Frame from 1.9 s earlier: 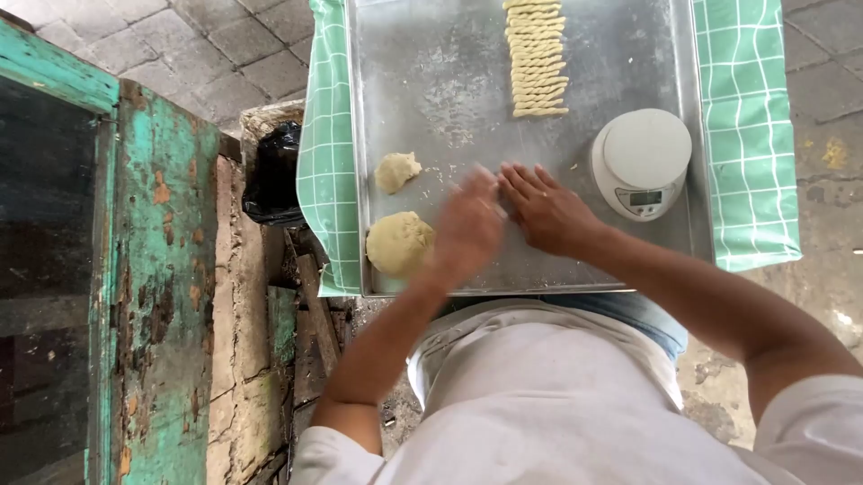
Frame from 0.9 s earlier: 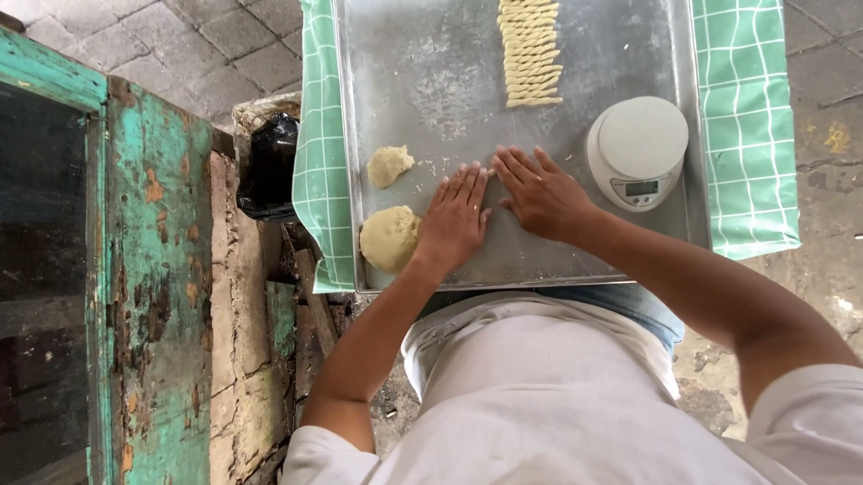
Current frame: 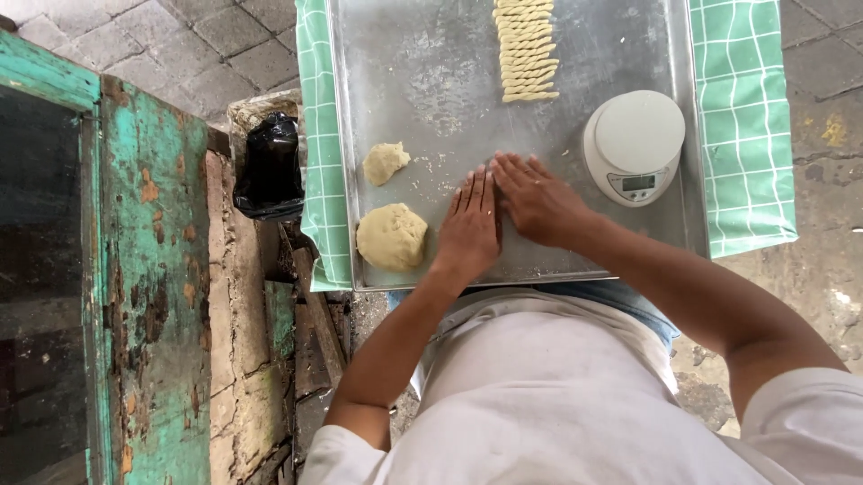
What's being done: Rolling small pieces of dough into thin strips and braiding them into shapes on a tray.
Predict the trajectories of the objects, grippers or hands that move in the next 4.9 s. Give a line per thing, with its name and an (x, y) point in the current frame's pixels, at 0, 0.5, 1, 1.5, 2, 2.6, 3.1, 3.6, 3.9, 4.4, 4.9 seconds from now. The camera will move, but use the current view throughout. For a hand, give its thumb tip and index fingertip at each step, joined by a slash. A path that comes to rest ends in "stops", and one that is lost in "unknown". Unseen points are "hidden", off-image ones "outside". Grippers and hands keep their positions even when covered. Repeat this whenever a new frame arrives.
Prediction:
thin dough strip: (490, 172) (494, 179) (498, 185) hidden hidden (507, 205) (509, 209) (502, 203) (498, 200) (501, 199) (509, 197)
left hand: (492, 224)/(490, 178) (493, 222)/(489, 179) (492, 220)/(488, 180) (498, 241)/(502, 197) (495, 237)/(496, 193) (495, 246)/(491, 207) (496, 251)/(490, 213) (490, 240)/(489, 197) (489, 243)/(489, 201) (490, 231)/(485, 192) (504, 232)/(502, 194)
right hand: (499, 204)/(489, 167) (502, 206)/(496, 172) (503, 207)/(506, 171) (503, 227)/(501, 192) (508, 222)/(505, 185) (520, 242)/(525, 206) (523, 242)/(532, 204) (499, 223)/(495, 188) (501, 234)/(503, 197) (502, 227)/(508, 190) (510, 222)/(512, 188)

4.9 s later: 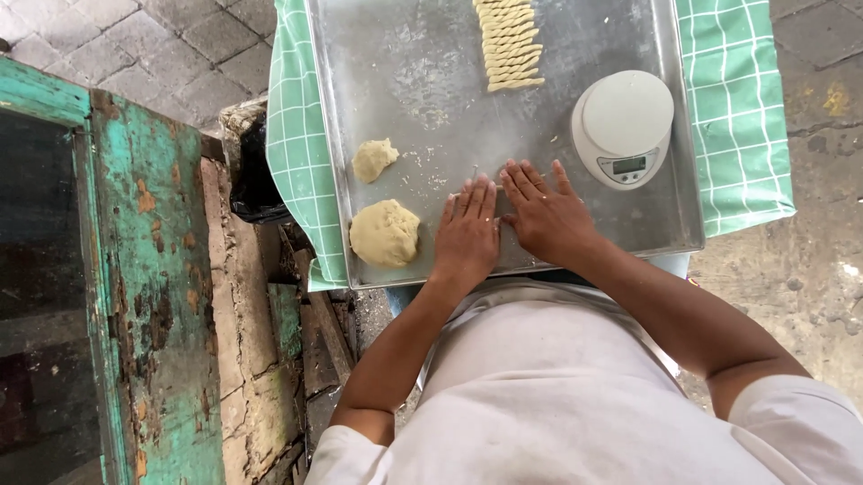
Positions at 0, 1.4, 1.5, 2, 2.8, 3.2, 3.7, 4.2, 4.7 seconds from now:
left hand: (496, 223)/(492, 185) (483, 236)/(479, 197) (479, 234)/(477, 194) (481, 229)/(472, 192) (502, 225)/(496, 188) (502, 229)/(493, 192) (502, 232)/(493, 195) (502, 233)/(489, 196) (497, 230)/(485, 190)
right hand: (501, 213)/(502, 178) (486, 232)/(487, 196) (483, 219)/(486, 184) (485, 219)/(489, 183) (516, 228)/(520, 191) (516, 222)/(522, 183) (511, 230)/(517, 193) (516, 233)/(525, 194) (516, 222)/(524, 184)

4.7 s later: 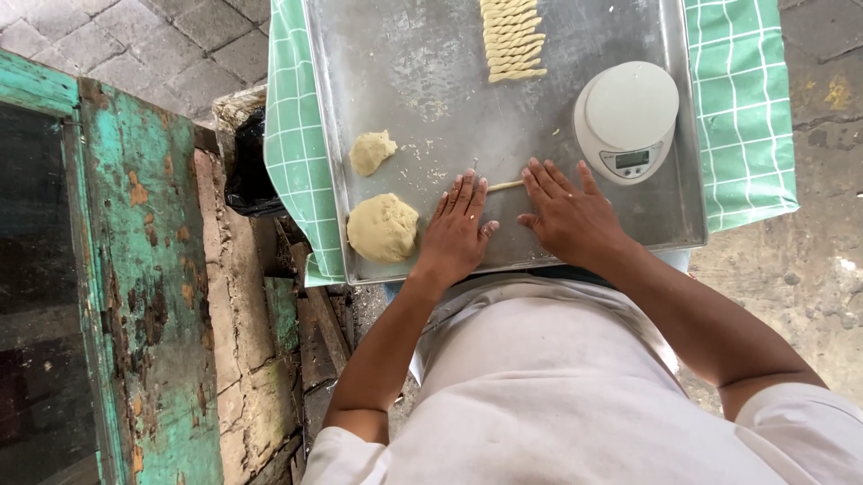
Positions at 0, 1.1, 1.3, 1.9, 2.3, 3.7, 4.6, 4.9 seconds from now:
thin dough strip: (504, 186) (501, 192) (502, 193) (501, 198) (508, 208) (506, 215) (502, 229) (505, 230)
left hand: (496, 223)/(484, 182) (486, 223)/(484, 211) (496, 227)/(491, 198) (485, 218)/(490, 182) (501, 196)/(500, 196) (493, 227)/(488, 218) (487, 235)/(486, 228) (487, 242)/(487, 234)
right hand: (516, 215)/(524, 176) (525, 212)/(527, 207) (515, 212)/(513, 210) (510, 221)/(508, 212) (520, 219)/(515, 215) (526, 216)/(524, 211) (527, 220)/(525, 222) (528, 221)/(524, 223)

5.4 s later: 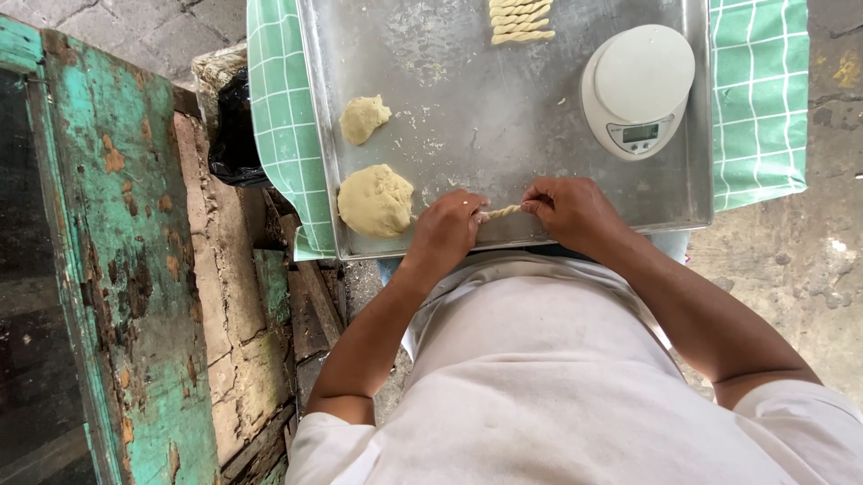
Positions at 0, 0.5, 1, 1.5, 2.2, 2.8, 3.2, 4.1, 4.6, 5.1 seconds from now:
thin dough strip: (502, 212) (506, 168) (521, 40) stops
left hand: (485, 215)/(484, 211) (481, 170)/(481, 172) (494, 50)/(497, 35) (493, 52)/(499, 45) (389, 117)/(371, 90) (382, 108)/(372, 94) (382, 108)/(372, 96) (381, 106)/(373, 96) (346, 102)/(347, 83) (365, 92)/(369, 95)
right hand: (529, 204)/(526, 206) (529, 166)/(534, 172) (562, 30)/(554, 40) (554, 31)/(559, 37) (520, 235)/(524, 228) (513, 246)/(524, 247) stops

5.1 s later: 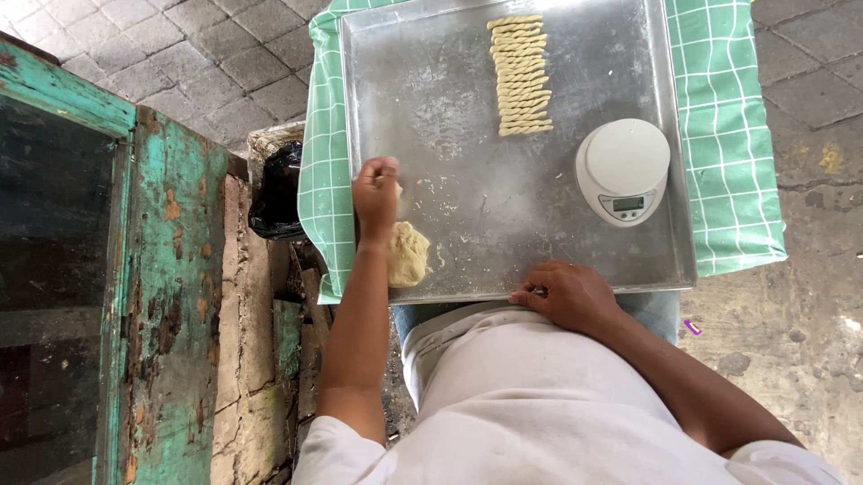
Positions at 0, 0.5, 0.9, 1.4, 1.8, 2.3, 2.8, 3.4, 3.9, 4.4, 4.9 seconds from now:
small dough lump: (390, 187) (406, 203) (389, 194) (390, 195) (438, 213) (460, 237) (410, 179) (399, 190) (400, 188) (393, 190) (393, 190)
tiny dough piece: hidden hidden hidden hidden hidden (476, 243) (545, 217) (545, 240) (563, 215) (595, 188) (627, 160)
left hand: (395, 162)/(398, 165) (426, 200)/(404, 196) (400, 171)/(385, 169) (427, 174)/(420, 199) (452, 198)/(446, 217) (471, 247)/(470, 190) (444, 194)/(397, 159) (393, 195)/(394, 184) (408, 196)/(399, 174) stops
right hand: (512, 296)/(528, 298) (513, 296)/(528, 297) (514, 296)/(527, 296) (512, 296)/(526, 298) (494, 253)/(488, 227) (474, 250)/(466, 238) (541, 224)/(548, 210) (552, 241)/(554, 228) (569, 220)/(572, 208) (627, 162)/(631, 149) (681, 167)/(688, 148)

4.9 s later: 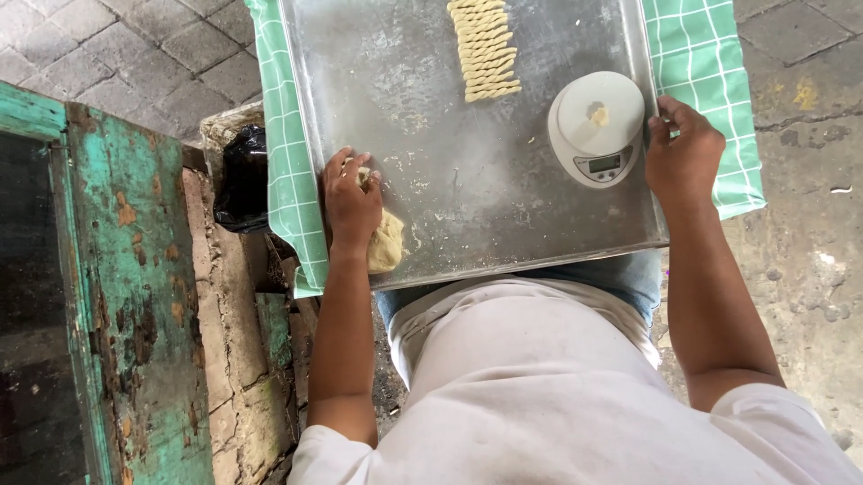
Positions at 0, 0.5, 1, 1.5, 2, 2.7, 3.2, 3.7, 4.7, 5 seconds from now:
tiny dough piece: (600, 117) (600, 117) (600, 117) (598, 115) (527, 178) (491, 220) (491, 225) (520, 193) (606, 117) (606, 117)
left hand: (372, 174)/(366, 156) (370, 174)/(367, 156) (369, 172)/(366, 155) (354, 164)/(345, 146) (459, 202)/(457, 181) (491, 226)/(493, 213) (489, 229)/(491, 222) (382, 174)/(380, 173) (348, 175)/(349, 166) (348, 175)/(350, 165)
right hand: (656, 119)/(663, 98) (658, 118)/(663, 99) (658, 117)/(663, 98) (607, 128)/(611, 102) (532, 180)/(530, 181) (499, 216)/(498, 209) (495, 226)/(495, 219) (527, 193)/(522, 186) (661, 109)/(650, 102) (659, 104)/(653, 97)

